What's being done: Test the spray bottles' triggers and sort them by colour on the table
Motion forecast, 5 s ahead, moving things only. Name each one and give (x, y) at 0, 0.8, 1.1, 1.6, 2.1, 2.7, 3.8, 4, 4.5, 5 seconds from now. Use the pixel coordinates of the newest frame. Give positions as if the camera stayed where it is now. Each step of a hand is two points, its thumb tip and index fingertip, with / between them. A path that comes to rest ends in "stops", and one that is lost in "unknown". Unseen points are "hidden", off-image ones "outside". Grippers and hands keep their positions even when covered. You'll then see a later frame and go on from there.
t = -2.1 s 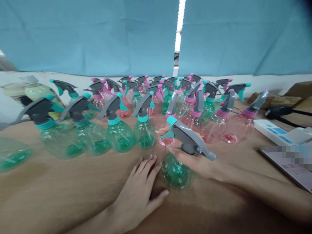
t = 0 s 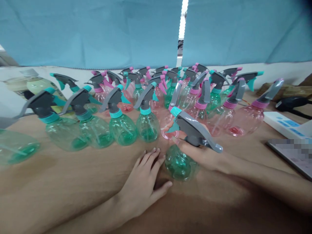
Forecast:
green spray bottle: (183, 152) (183, 151) (183, 151) (183, 151) (184, 151) (183, 150) (187, 152) (187, 152) (177, 155) (122, 190)
left hand: (170, 184)/(166, 159) (169, 184)/(165, 159) (168, 183)/(165, 158) (169, 183)/(165, 160) (169, 184)/(165, 159) (169, 183)/(165, 159) (168, 183)/(166, 158) (168, 182)/(166, 157) (167, 182)/(161, 154) (134, 203)/(124, 165)
right hand: (176, 139)/(173, 135) (169, 138)/(165, 126) (168, 138)/(164, 126) (168, 139)/(161, 124) (169, 141)/(162, 126) (168, 140)/(161, 122) (173, 138)/(178, 141) (171, 139)/(174, 138) (162, 139)/(157, 125) (108, 165)/(107, 147)

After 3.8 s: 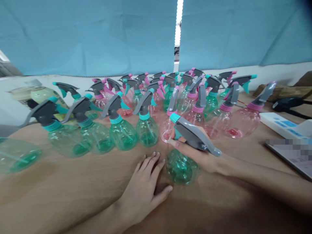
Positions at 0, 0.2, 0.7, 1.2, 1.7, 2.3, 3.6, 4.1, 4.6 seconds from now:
green spray bottle: (185, 156) (185, 156) (176, 159) (121, 197) outside (17, 167) (33, 145) stops
green spray bottle: (64, 134) (64, 134) (64, 134) (64, 134) (64, 134) (64, 134) (42, 177) (85, 203) (150, 187)
left hand: (169, 187)/(166, 162) (169, 187)/(166, 161) (168, 186)/(161, 158) (135, 209)/(125, 170) outside/(28, 209) (34, 177)/(13, 166) (36, 203)/(30, 175) (99, 232)/(95, 181) (168, 220)/(145, 169)
right hand: (171, 142)/(177, 145) (170, 143)/(173, 143) (161, 144)/(156, 130) (109, 171)/(108, 153) outside (35, 164)/(64, 136) (16, 197)/(39, 169) outside/(73, 198) (118, 187)/(127, 168)

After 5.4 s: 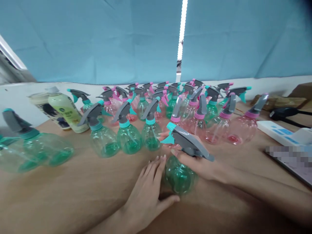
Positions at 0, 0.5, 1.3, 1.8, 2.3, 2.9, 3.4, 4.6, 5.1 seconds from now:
green spray bottle: (181, 165) (182, 160) (186, 160) (186, 161) (186, 161) (186, 161) stops
left hand: (177, 197)/(168, 158) (175, 194)/(167, 163) (175, 194)/(168, 164) (175, 195)/(168, 165) (176, 194)/(168, 165) (176, 194)/(169, 165) (175, 193)/(168, 165) stops
right hand: (177, 153)/(181, 152) (180, 152)/(181, 148) (182, 153)/(182, 149) (179, 158)/(165, 143) (179, 155)/(161, 141) (178, 156)/(162, 147) (182, 157)/(172, 154) (182, 155)/(179, 151) unknown

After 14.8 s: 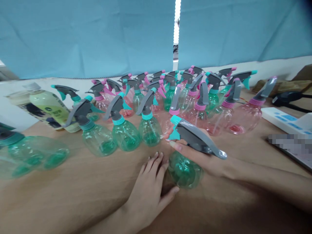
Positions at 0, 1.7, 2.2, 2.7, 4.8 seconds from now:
green spray bottle: (188, 159) hidden (13, 200) (35, 167) (4, 173)
green spray bottle: (96, 133) (96, 133) (96, 133) (96, 133) (143, 192)
left hand: (176, 188)/(169, 163) (108, 216)/(76, 188) (65, 187)/(50, 169) (68, 164)/(51, 156) (152, 227)/(141, 184)
right hand: (172, 144)/(179, 150) (34, 211)/(44, 179) (53, 177)/(77, 153) (83, 149)/(100, 125) outside/(139, 194)

